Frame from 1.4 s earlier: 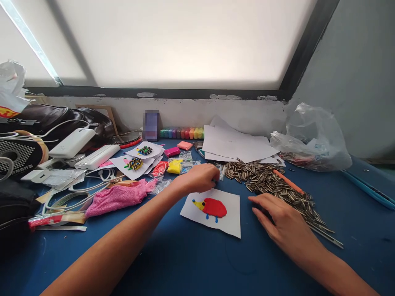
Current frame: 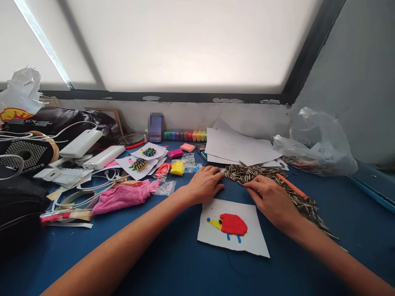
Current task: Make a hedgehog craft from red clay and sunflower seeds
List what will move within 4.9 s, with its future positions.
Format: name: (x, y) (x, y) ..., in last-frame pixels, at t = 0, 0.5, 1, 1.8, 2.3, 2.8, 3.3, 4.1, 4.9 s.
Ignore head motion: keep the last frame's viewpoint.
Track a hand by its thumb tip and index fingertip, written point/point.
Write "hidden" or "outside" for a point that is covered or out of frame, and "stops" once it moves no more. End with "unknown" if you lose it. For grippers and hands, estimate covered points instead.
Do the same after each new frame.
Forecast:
striped sunflower seed: hidden hidden (238, 206) (231, 213) (228, 215) (227, 213) (226, 217) (226, 219) (228, 210)
left hand: (223, 185)/(224, 176) (226, 196)/(224, 194) (224, 206)/(221, 201) (225, 204)/(221, 204) stops
right hand: (248, 187)/(242, 187) (242, 181)/(240, 186) (241, 206)/(236, 209) (237, 212)/(229, 216) (234, 214)/(226, 219) (233, 212)/(225, 216) (233, 214)/(226, 220) (231, 216)/(224, 220) (253, 194)/(247, 198)

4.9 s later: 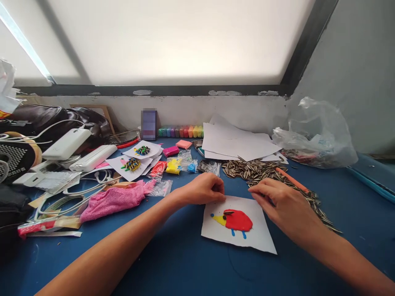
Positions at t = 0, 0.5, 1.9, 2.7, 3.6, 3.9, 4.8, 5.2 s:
striped sunflower seed: hidden hidden (236, 182) (232, 199) (229, 203) stops
left hand: (224, 199)/(222, 201) (221, 195)/(226, 195) (237, 182)/(233, 186) (220, 200)/(229, 200) stops
right hand: (255, 191)/(249, 195) (232, 175)/(228, 177) (235, 182)/(236, 186) (238, 197)/(231, 203) (235, 201)/(227, 209) (234, 201)/(228, 209) (242, 203)/(230, 211) (243, 203)/(229, 207)

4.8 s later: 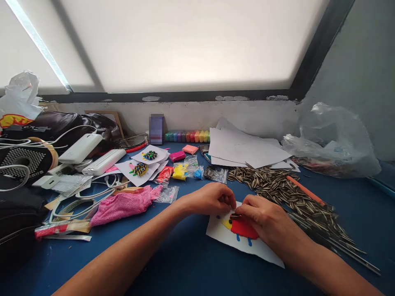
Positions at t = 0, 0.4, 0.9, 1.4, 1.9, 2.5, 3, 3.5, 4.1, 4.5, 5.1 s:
striped sunflower seed: hidden hidden hidden hidden (256, 206) (261, 206) (247, 210) (243, 213) (240, 215) stops
left hand: (226, 209)/(234, 212) (226, 209)/(235, 212) (227, 204)/(235, 206) (229, 202)/(231, 203) (230, 202)/(231, 204) (228, 195)/(234, 197) (231, 209)/(237, 208) (230, 213)/(235, 215) (228, 214)/(233, 217) (228, 213)/(233, 216) (235, 219)/(232, 215)
right hand: (250, 214)/(237, 222) (250, 214)/(235, 217) (258, 195)/(251, 195) (253, 187)/(249, 190) (261, 204)/(252, 209) (265, 202)/(255, 207) (250, 210)/(242, 212) (246, 213)/(240, 216) (245, 212)/(239, 220) stops

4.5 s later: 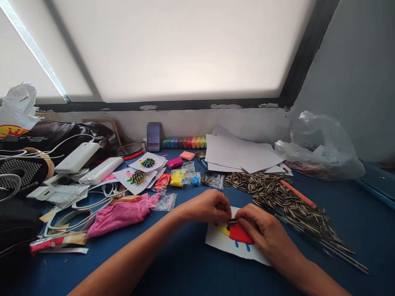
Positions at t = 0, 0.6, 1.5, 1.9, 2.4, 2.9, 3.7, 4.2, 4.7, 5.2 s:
striped sunflower seed: (235, 220) (236, 221) (252, 210) (250, 213) (248, 216) (244, 218) (239, 219) (239, 218) (238, 218) (240, 216)
left hand: (224, 219)/(230, 222) (231, 224)/(229, 221) (226, 212)/(232, 211) (225, 209)/(228, 211) (227, 203)/(228, 207) (221, 219)/(232, 207) (224, 243)/(234, 214) (222, 240)/(230, 214) (219, 235)/(231, 215) (228, 208)/(230, 206)
right hand: (239, 217)/(235, 225) (240, 218)/(235, 227) (254, 208)/(249, 211) (256, 211)/(253, 218) (252, 214)/(249, 221) (248, 216)/(246, 224) stops

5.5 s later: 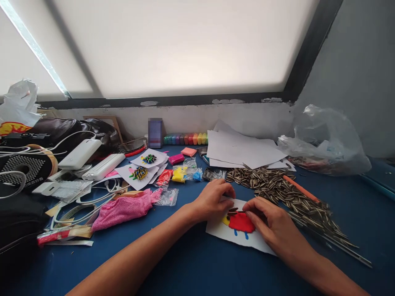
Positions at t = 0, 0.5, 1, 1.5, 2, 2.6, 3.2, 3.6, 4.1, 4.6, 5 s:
striped sunflower seed: (241, 211) (239, 212) (239, 212) (240, 213) (238, 213) (238, 212) (235, 206) (233, 209) stops
right hand: (248, 211)/(245, 219) (246, 211)/(243, 217) (246, 212)/(242, 217) (246, 211)/(243, 217) (245, 211)/(241, 219) (244, 209)/(239, 215) (238, 205)/(233, 209) (236, 207)/(229, 212) (237, 206)/(230, 213) stops

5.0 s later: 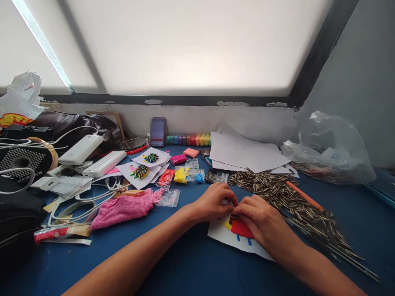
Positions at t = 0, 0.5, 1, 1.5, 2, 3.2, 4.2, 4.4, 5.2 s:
striped sunflower seed: hidden hidden hidden hidden hidden hidden (249, 211) (244, 215) (239, 215)
right hand: (239, 210)/(233, 220) (240, 211)/(232, 220) (247, 213)/(234, 216) (246, 215)/(242, 219) (246, 215)/(241, 222) (251, 189)/(249, 192) (252, 210)/(247, 214) (248, 212)/(244, 216) (244, 213)/(238, 217)

